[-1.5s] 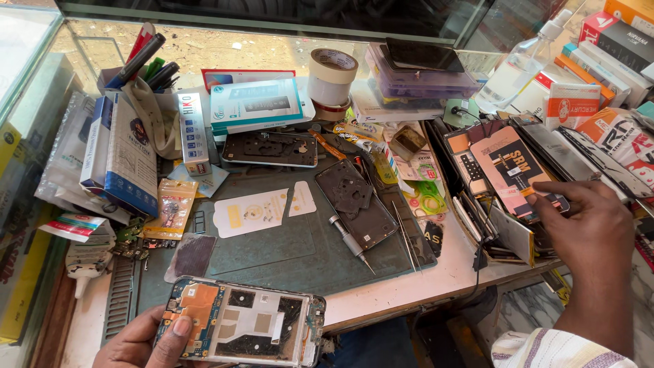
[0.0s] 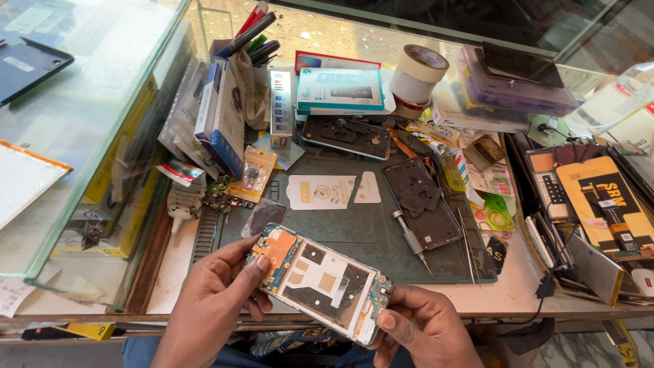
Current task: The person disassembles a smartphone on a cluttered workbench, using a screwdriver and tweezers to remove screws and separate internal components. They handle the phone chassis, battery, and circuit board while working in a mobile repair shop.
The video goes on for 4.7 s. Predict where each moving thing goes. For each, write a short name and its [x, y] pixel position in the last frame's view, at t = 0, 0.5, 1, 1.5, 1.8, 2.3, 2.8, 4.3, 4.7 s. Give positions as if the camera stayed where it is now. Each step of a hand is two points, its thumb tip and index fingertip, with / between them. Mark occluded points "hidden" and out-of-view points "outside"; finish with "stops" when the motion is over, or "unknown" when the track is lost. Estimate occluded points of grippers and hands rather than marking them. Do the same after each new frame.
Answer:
opened smartphone chassis with orange circuit board: [319, 284] [271, 282] [266, 298] [289, 307] [284, 304] [285, 309] [280, 241] [272, 257] [268, 258]
black phone back cover with loose inner plate: [423, 202] [423, 202] [423, 202] [423, 202] [423, 202] [423, 202] [423, 202] [471, 195] [411, 208]
silver precision screwdriver: [411, 239] [411, 239] [411, 239] [411, 239] [411, 239] [411, 239] [411, 239] [411, 239] [432, 234]
left hand: [263, 260]/[269, 245] [253, 288]/[260, 233] [252, 291]/[274, 265] [282, 294]/[307, 280] [279, 290]/[306, 285] [290, 298]/[306, 282] [300, 238]/[300, 217] [296, 256]/[289, 209] [294, 256]/[284, 210]
right hand: [386, 310]/[369, 308] [345, 325]/[325, 314] [468, 238]/[472, 228] [375, 258]/[378, 246] [364, 271]/[364, 256] [438, 266]/[438, 258] [465, 231]/[473, 229] [507, 230]/[510, 235] [438, 265]/[441, 275]

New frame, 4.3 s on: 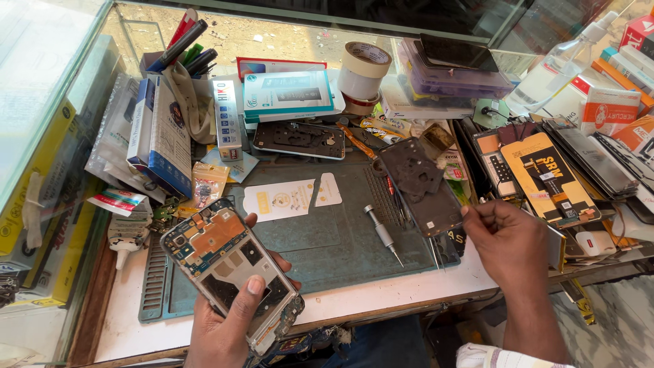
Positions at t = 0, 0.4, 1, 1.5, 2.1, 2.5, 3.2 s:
opened smartphone chassis with orange circuit board: [232, 276] [228, 277] [225, 278] [301, 283] [273, 281] [273, 281] [267, 282]
black phone back cover with loose inner plate: [421, 186] [362, 208] stops
silver precision screwdriver: [382, 233] [393, 228] [393, 216] [397, 218] [402, 216] [431, 207] [431, 210]
left hand: [257, 271]/[247, 222] [254, 271]/[242, 224] [250, 276]/[238, 227] [314, 276]/[316, 261] [294, 279]/[289, 245] [294, 282]/[288, 243] [270, 275]/[270, 242]
right hand: [464, 212]/[468, 217] [404, 255]/[409, 265] [392, 225]/[401, 236] [413, 231]/[424, 232] [410, 239]/[419, 244] [444, 223]/[451, 224] [329, 334]/[343, 271]

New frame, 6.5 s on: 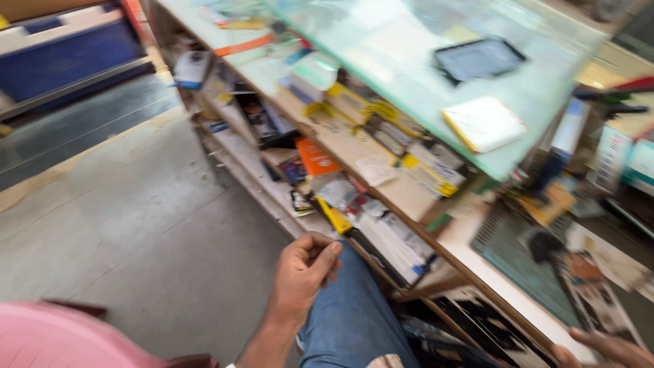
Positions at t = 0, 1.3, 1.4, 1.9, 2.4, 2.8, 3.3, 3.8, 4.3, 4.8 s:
left hand: [333, 250]/[335, 253] [559, 291]/[553, 281] [544, 291]/[535, 281] [545, 309]/[539, 293] outside/[539, 330] [550, 367]/[529, 324] [513, 354]/[491, 318] [548, 357]/[530, 318] [568, 338]/[547, 315] [568, 330]/[550, 312]
right hand: [569, 338]/[587, 349] outside outside outside outside outside outside outside outside outside

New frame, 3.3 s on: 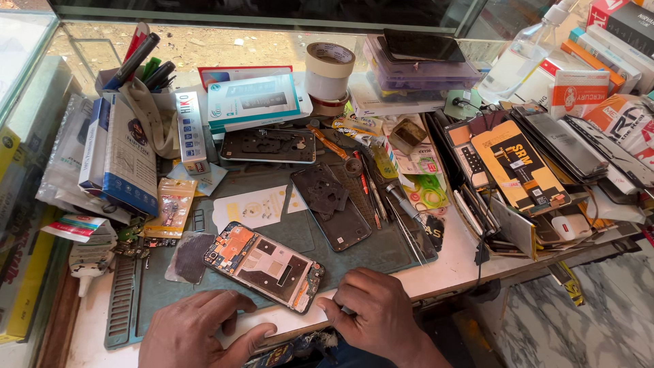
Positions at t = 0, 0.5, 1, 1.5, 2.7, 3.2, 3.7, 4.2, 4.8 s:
phone housing with light blue rim: [268, 145] [268, 145] [267, 143] [274, 132] [268, 144] stops
left hand: [268, 331]/[242, 316] [270, 323]/[245, 303] [262, 301]/[246, 292] [258, 294]/[246, 287] [262, 302]/[243, 298] [255, 310]/[241, 305] [248, 315]/[235, 310] [246, 312]/[231, 308] [247, 304]/[233, 296]
right hand: [320, 302]/[345, 310] [325, 284]/[342, 288] [307, 165]/[314, 156] [314, 144]/[320, 139] [336, 259]/[367, 214] [339, 265]/[376, 237] [361, 271]/[386, 271] [368, 279]/[384, 285] [367, 279]/[381, 286]

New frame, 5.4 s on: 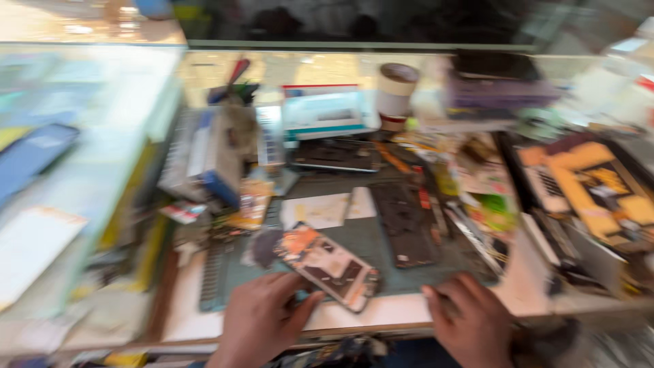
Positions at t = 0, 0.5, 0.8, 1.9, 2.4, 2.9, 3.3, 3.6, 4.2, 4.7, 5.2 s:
opened smartphone chassis with orange circuit board: [327, 266] [327, 266] [327, 266] [327, 266] [329, 265] [299, 327] [291, 350] [298, 353] [299, 354] [307, 363] [301, 364]
metal tweezers: [475, 237] [475, 237] [475, 237] [475, 237] [475, 237] [475, 237] [475, 237] [477, 236] [500, 244] [419, 303] [415, 321]
left hand: [314, 300]/[309, 288] [225, 324]/[206, 323] [105, 361]/[97, 363] outside/[223, 364] outside/[263, 364] [286, 345]/[285, 301] [264, 306]/[299, 304] [288, 365]/[303, 316] outside/[296, 310] outside/[302, 323] outside/[301, 326]
right hand: [427, 288]/[441, 295] [437, 274]/[452, 283] [446, 273]/[457, 278] [368, 295]/[381, 266] [340, 300]/[359, 242] outside/[345, 298] outside/[343, 319] [476, 253]/[491, 234] [492, 264]/[478, 244] [393, 320]/[400, 308] [390, 339]/[397, 328]

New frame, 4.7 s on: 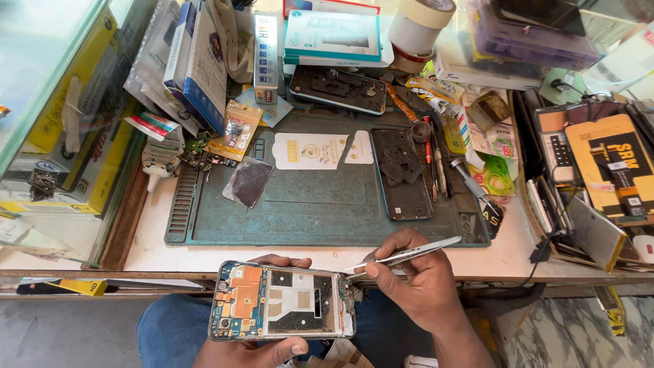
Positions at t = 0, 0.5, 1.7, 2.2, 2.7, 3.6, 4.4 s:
opened smartphone chassis with orange circuit board: [283, 302] [277, 303] [279, 302] [279, 302] [262, 300] [244, 287] [237, 272]
metal tweezers: [404, 255] [399, 269] [397, 266] [397, 273] [459, 204] [456, 220] [456, 220]
black cleaning brush: [440, 137] [440, 137] [440, 137] [440, 137] [440, 137] [442, 150] [452, 260]
left hand: [303, 333]/[280, 263] [297, 335]/[278, 266] [299, 336]/[282, 266] [299, 338]/[282, 266] [248, 310]/[271, 258] [233, 281]/[253, 241] [187, 274]/[253, 234]
right hand: [374, 268]/[382, 258] [370, 286]/[378, 277] [361, 282]/[373, 273] [359, 291]/[372, 281] [450, 233]/[464, 208] [444, 173]/[448, 160] [428, 260]/[434, 254]

